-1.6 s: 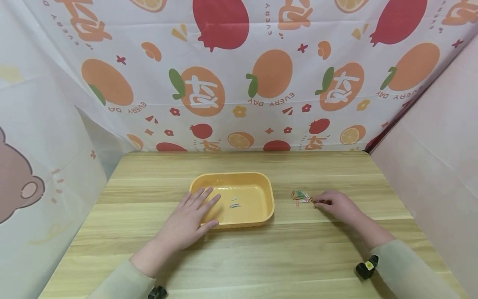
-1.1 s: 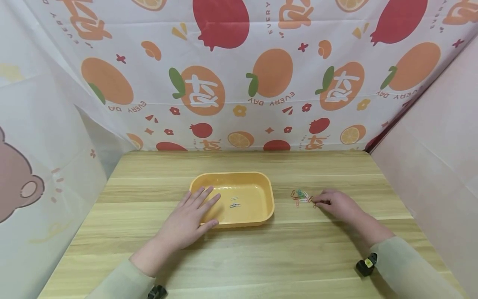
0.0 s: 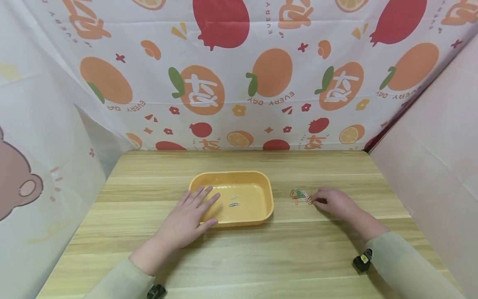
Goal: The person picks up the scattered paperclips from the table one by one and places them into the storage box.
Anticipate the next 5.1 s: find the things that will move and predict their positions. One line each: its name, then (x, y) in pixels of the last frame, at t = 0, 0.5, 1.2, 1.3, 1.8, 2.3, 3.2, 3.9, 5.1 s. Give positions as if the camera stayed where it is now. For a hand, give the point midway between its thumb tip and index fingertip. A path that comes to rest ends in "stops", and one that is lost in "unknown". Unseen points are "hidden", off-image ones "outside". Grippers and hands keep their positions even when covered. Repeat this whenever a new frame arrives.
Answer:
red-orange paperclip: (311, 202) (311, 201) (311, 200) (311, 200) (313, 199) (312, 198) (310, 197) (305, 192) (256, 181)
right hand: (300, 204) (302, 205) (305, 206) (305, 207) (305, 203) (301, 197) (301, 198) (295, 193) (245, 183)

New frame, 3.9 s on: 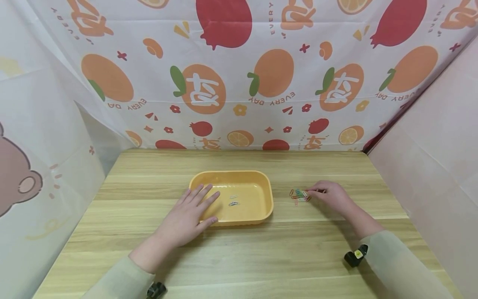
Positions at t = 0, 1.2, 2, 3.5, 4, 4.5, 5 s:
red-orange paperclip: (305, 192) (256, 181) (238, 187) (240, 199) stops
right hand: (295, 193) (246, 182) (228, 191) (227, 195) (229, 186) (250, 181) (279, 191)

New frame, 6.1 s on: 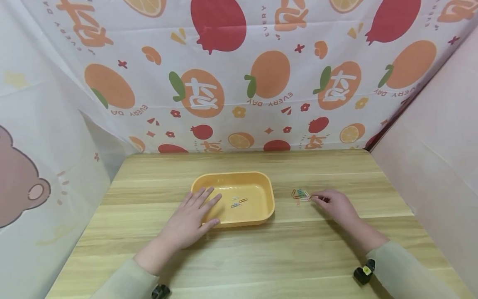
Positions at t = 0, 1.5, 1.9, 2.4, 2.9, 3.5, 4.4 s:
white paperclip: (308, 198) (303, 198) (304, 198) (304, 196) (304, 195) (301, 191) (284, 181)
right hand: (299, 198) (294, 203) (293, 202) (294, 200) (294, 198) (291, 194) (273, 185)

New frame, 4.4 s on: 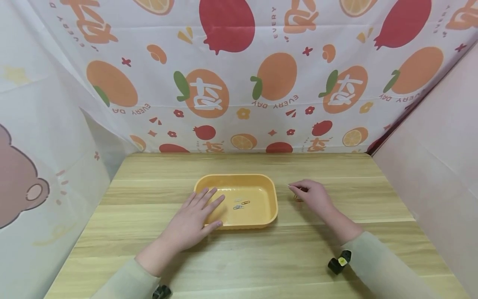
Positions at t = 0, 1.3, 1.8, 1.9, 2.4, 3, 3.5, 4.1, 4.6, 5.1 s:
white paperclip: (288, 184) (245, 183) (237, 190) (237, 192) (239, 196) stops
right hand: (277, 188) (234, 187) (226, 192) (225, 193) (227, 196) (229, 196) (227, 193) (234, 184) (254, 182) (279, 191)

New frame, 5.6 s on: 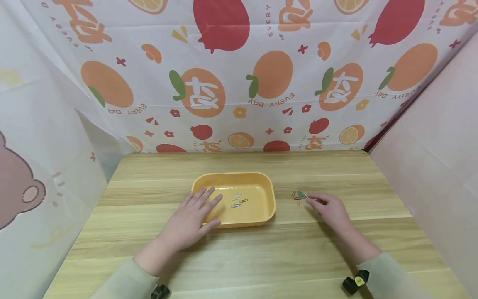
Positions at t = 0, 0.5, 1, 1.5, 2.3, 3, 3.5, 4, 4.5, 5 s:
right hand: (295, 198) (300, 200) (298, 196) (295, 195) (295, 195) (296, 197) (297, 196) (298, 194) (299, 192) (294, 188)

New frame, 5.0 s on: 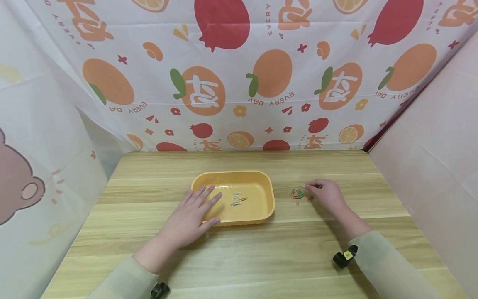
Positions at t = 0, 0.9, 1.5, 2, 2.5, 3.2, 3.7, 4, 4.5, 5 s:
pale yellow paperclip: (303, 185) (272, 178) (251, 178) (238, 185) (232, 192) (226, 197) stops
right hand: (294, 187) (261, 178) (240, 180) (228, 189) (222, 196) (213, 199) (210, 194) (214, 189) (233, 182) (263, 182)

